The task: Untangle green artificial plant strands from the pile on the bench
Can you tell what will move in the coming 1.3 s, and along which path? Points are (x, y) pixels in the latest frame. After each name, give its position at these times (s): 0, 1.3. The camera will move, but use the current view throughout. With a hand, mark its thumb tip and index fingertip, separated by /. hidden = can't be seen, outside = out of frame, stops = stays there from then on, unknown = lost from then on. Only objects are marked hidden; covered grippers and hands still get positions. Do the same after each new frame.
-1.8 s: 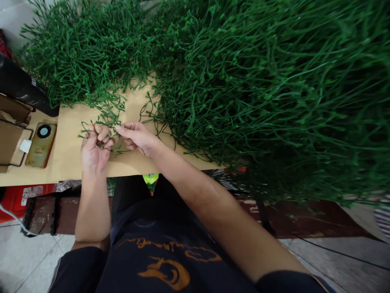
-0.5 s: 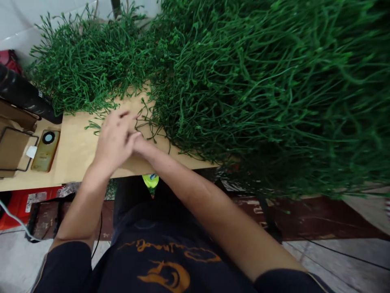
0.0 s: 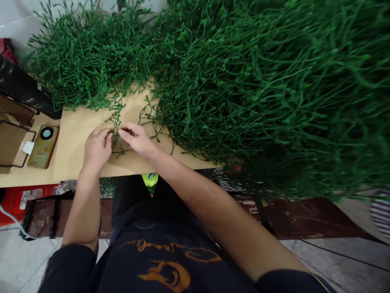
left hand: (111, 134)/(114, 132) (113, 131)/(102, 145)

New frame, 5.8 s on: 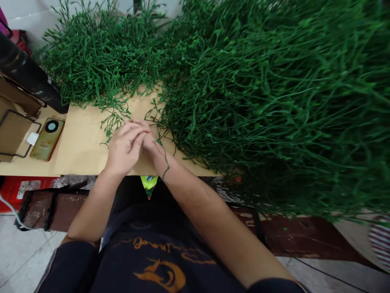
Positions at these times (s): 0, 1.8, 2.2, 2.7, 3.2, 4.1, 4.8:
small tangle of green plant strands: (115, 122) hidden (120, 120) (121, 123) (114, 119) (120, 124) (124, 125)
single green plant strand: hidden hidden (120, 144) (163, 150) hidden hidden hidden
left hand: (148, 135)/(156, 132) (126, 135)/(123, 135) (133, 141)/(129, 153) (167, 161)/(166, 170) (149, 133)/(152, 128) (114, 119)/(117, 130) (117, 123)/(117, 130)

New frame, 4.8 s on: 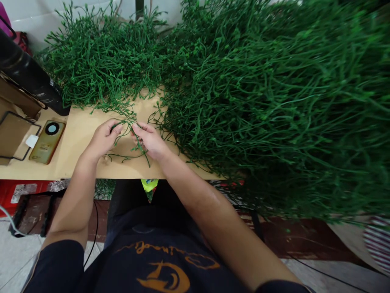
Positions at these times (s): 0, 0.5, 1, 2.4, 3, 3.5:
left hand: (121, 126)/(120, 133) (115, 123)/(115, 130) (112, 114)/(112, 125) (86, 104)/(92, 114) (124, 117)/(120, 124) (122, 112)/(120, 118)
right hand: (128, 123)/(133, 132) (120, 129)/(133, 139) (126, 122)/(128, 136) (126, 124)/(133, 137) (127, 121)/(134, 131) (129, 122)/(134, 131)

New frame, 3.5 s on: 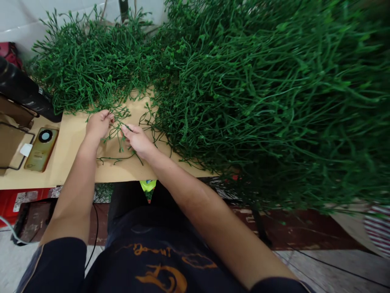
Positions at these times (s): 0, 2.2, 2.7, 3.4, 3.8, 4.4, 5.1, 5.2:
small tangle of green plant strands: (118, 130) (120, 128) (119, 124) (116, 125) (116, 127) (113, 137) (115, 136) (119, 137)
left hand: (114, 116)/(112, 122) (127, 132)/(123, 129) (114, 123)/(114, 122) (114, 125)/(113, 128) (114, 128)/(114, 129) (108, 130)/(107, 136) (93, 119)/(87, 129) (114, 132)/(107, 132)

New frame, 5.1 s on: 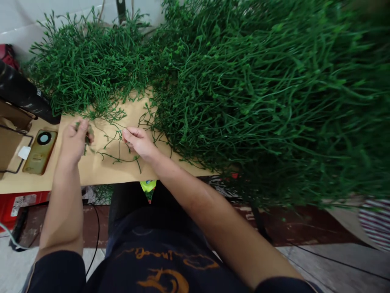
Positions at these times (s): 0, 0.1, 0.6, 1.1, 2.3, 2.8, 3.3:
small tangle of green plant strands: (115, 137) (119, 138) (111, 137) (112, 128) (111, 130) hidden hidden
single green plant strand: hidden hidden hidden hidden (102, 130) (183, 105) hidden
left hand: (92, 120)/(87, 130) (114, 133)/(107, 133) (101, 135)/(107, 134) (97, 127)/(102, 126) (94, 133)/(96, 135) (160, 124)/(160, 127) (180, 134)/(184, 131)
right hand: (118, 125)/(125, 141) (119, 124)/(126, 140) (114, 134)/(125, 145) stops

